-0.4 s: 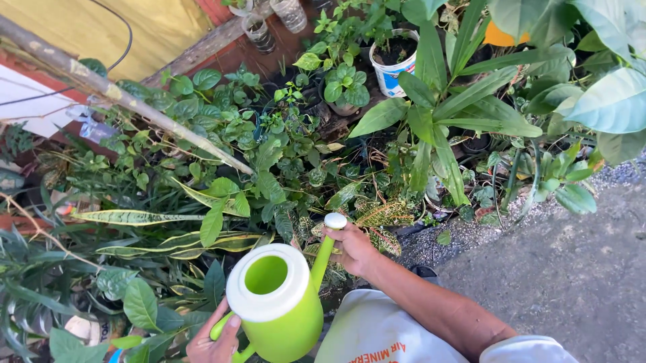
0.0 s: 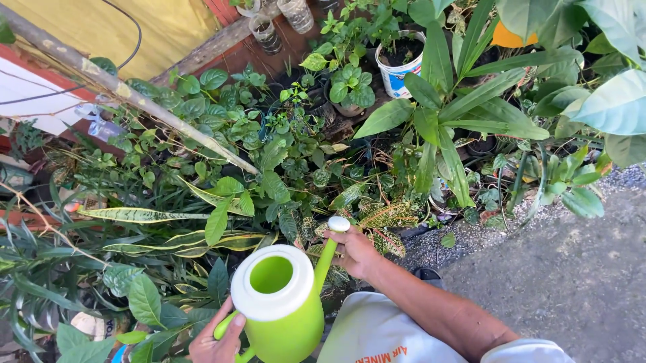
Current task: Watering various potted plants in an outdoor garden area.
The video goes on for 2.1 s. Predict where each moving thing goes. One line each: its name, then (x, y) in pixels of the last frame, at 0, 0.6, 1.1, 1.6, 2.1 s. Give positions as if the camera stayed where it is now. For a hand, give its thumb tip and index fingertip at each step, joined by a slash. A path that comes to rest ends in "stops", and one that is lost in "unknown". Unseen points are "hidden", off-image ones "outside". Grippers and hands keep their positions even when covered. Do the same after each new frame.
lime green watering can with white top: (281, 305) (294, 268) (289, 271) (281, 295) (278, 299)
left hand: (242, 319)/(231, 300) (264, 275)/(254, 256) (254, 285)/(245, 264) (241, 310)/(233, 292) (242, 316)/(233, 295)
right hand: (331, 233)/(331, 226) (345, 209)/(346, 204) (345, 210)/(346, 202) (331, 225)/(331, 218) (328, 231)/(329, 224)

